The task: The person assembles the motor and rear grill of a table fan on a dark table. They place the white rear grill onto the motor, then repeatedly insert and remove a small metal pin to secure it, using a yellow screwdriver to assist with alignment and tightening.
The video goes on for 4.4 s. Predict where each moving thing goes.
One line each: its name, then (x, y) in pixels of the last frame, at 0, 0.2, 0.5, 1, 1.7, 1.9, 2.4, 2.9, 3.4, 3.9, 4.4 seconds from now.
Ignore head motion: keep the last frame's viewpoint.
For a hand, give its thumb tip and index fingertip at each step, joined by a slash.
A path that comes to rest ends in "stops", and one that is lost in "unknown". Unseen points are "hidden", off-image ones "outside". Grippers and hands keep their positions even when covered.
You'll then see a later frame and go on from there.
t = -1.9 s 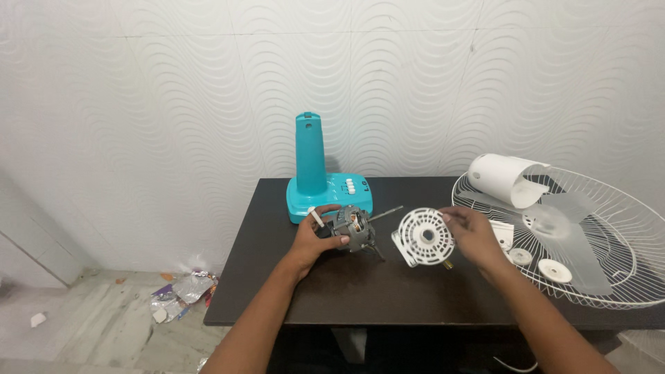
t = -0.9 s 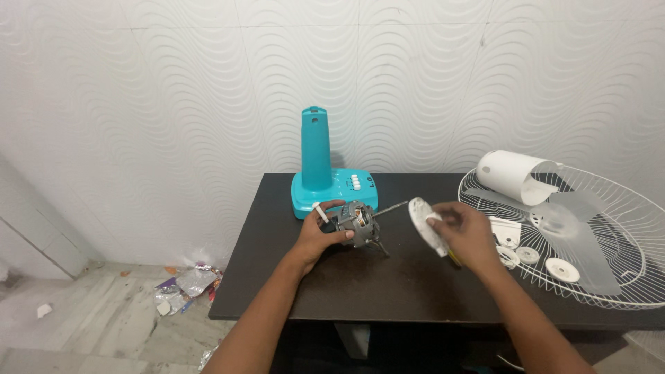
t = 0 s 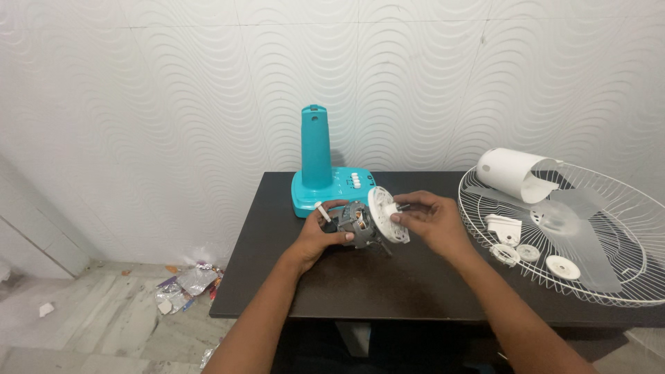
round white slotted rear grill: (387, 214) (378, 221) (376, 222) (381, 222) (385, 220) (379, 225) (364, 228) (367, 229) (363, 223) stops
left hand: (353, 240)/(346, 203) (353, 244)/(348, 203) (352, 245)/(339, 193) (361, 251)/(346, 201) (368, 242)/(345, 191) (374, 262)/(360, 200) (367, 249)/(354, 211) stops
right hand: (394, 218)/(394, 201) (382, 226)/(387, 196) (373, 231)/(391, 194) (368, 250)/(380, 204) (370, 245)/(383, 201) (362, 255)/(371, 211) (378, 263)/(360, 213) (361, 269)/(362, 212) (361, 261)/(359, 208) (359, 267)/(360, 208) (355, 268)/(362, 207)

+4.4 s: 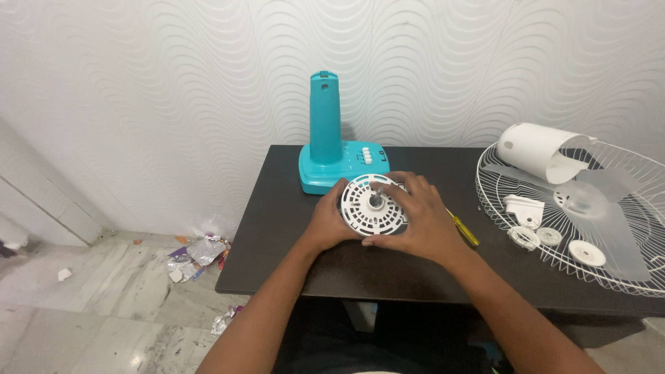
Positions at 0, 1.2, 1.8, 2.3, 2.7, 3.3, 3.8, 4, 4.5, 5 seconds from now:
round white slotted rear grill: (373, 205) (362, 196) (364, 195) (364, 196) (364, 196) (363, 196) (365, 198) (365, 199) (368, 204) (366, 206)
small metal screw pin: hidden hidden hidden hidden hidden hidden hidden (427, 193) (401, 200) (394, 215)
right hand: (365, 249)/(374, 187) (496, 203)/(489, 197) (494, 200)/(489, 194) (493, 208)/(488, 203) (494, 195)/(486, 189) (476, 217)/(474, 212) (445, 208)/(451, 197) (428, 200)/(428, 193) (403, 210)/(402, 200) (397, 222)/(398, 213)

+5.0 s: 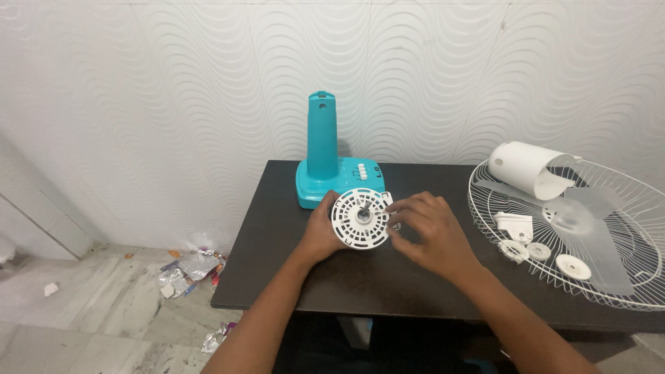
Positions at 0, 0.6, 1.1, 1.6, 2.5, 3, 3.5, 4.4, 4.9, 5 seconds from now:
small metal screw pin: (389, 228) hidden hidden (374, 233) hidden hidden hidden (386, 225) (380, 232) (378, 231)
left hand: (367, 239)/(348, 206) (367, 238)/(347, 201) (368, 239)/(348, 197) (368, 238)/(347, 207) (375, 243)/(346, 184) (375, 246)/(358, 187) (374, 244)/(356, 192) stops
right hand: (392, 234)/(392, 225) (372, 257)/(372, 250) (364, 251)/(366, 245) (379, 239)/(380, 228) (372, 257)/(372, 248) (374, 261)/(377, 253) (372, 262)/(375, 252) (388, 232)/(389, 224) (384, 238)/(384, 230) (383, 237)/(383, 228)

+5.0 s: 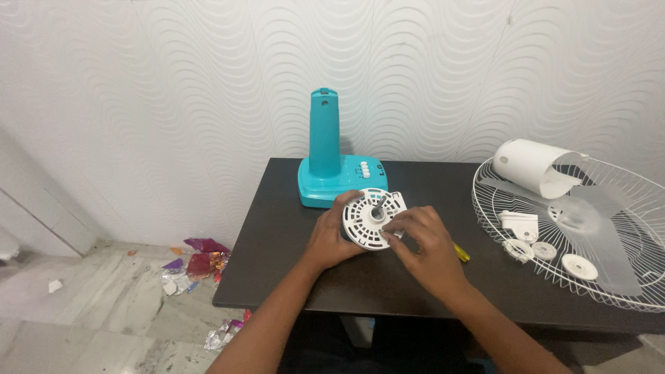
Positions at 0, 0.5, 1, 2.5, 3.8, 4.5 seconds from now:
grey metal fan motor: (366, 222) (369, 223) (358, 207) (365, 218) stops
round white slotted rear grill: (374, 218) (377, 221) (361, 199) (372, 214) (367, 214) (373, 215)
small metal screw pin: (382, 232) (384, 230) (411, 236) (441, 216) stops
left hand: (380, 246)/(362, 192) (381, 245)/(361, 187) (371, 229)/(342, 172) (376, 239)/(362, 194) (374, 248)/(345, 174) (374, 248)/(361, 185)
right hand: (387, 237)/(387, 228) (386, 237)/(390, 227) (414, 239)/(416, 231) (370, 260)/(367, 189) (357, 253)/(367, 187) (366, 254)/(372, 185)

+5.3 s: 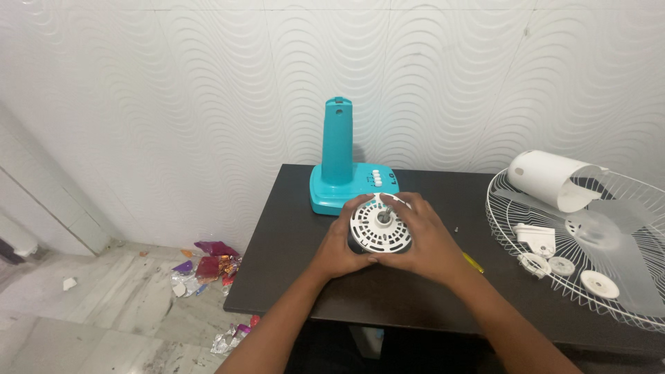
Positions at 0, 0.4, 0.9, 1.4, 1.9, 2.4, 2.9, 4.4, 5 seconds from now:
round white slotted rear grill: (381, 222) (381, 225) (385, 224) (388, 226) (388, 225) (386, 219) (394, 228) stops
small metal screw pin: (456, 229) (456, 229) (456, 229) (456, 229) (456, 229) (454, 222) (453, 216) hidden (407, 254)
left hand: (386, 259)/(370, 194) (384, 262)/(371, 194) (387, 261)/(373, 200) (383, 257)/(377, 209) (384, 257)/(380, 214) (383, 250)/(375, 210) (389, 257)/(383, 218) stops
right hand: (374, 261)/(383, 199) (373, 262)/(385, 208) (374, 263)/(389, 207) (379, 265)/(386, 209) (387, 271)/(387, 201) (459, 229)/(460, 225) (453, 222)/(455, 214) (398, 270)/(395, 261) (414, 261)/(411, 250)

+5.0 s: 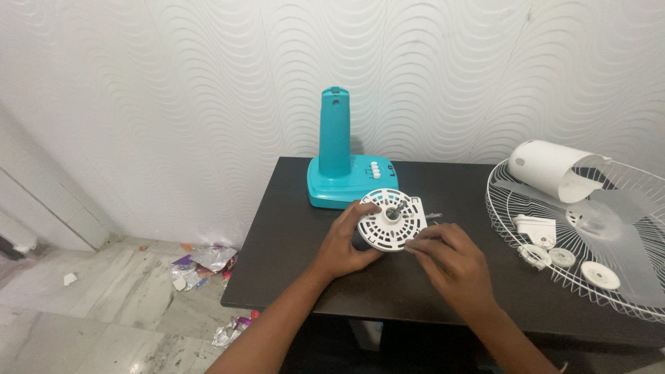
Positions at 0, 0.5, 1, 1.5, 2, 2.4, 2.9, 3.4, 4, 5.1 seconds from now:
grey metal fan motor: (381, 225) (378, 227) (383, 228) (378, 220) (369, 220) (373, 215) (378, 226) (380, 226) (374, 219) (372, 217)
round white slotted rear grill: (391, 219) (395, 227) (399, 227) (387, 214) (369, 198) (381, 204) (404, 227) (405, 226) (395, 213) (379, 209)
small metal screw pin: (406, 246) (406, 243) (406, 244) (447, 228) (445, 231) (440, 224) hidden hidden hidden hidden
left hand: (387, 249)/(380, 210) (384, 248)/(392, 217) (385, 244)/(396, 218) (384, 238)/(373, 202) (375, 227)/(359, 190) (383, 235)/(349, 175) (388, 248)/(367, 182) (386, 245)/(376, 188) (387, 245)/(362, 187) (389, 242)/(358, 177)
right hand: (413, 253)/(411, 242) (408, 250)/(408, 238) (409, 249)/(407, 240) (447, 233)/(448, 226) (457, 236)/(447, 232) (448, 236)/(437, 229) (398, 263)/(425, 199) (393, 260)/(410, 197) (384, 247)/(397, 182) (374, 245)/(379, 183)

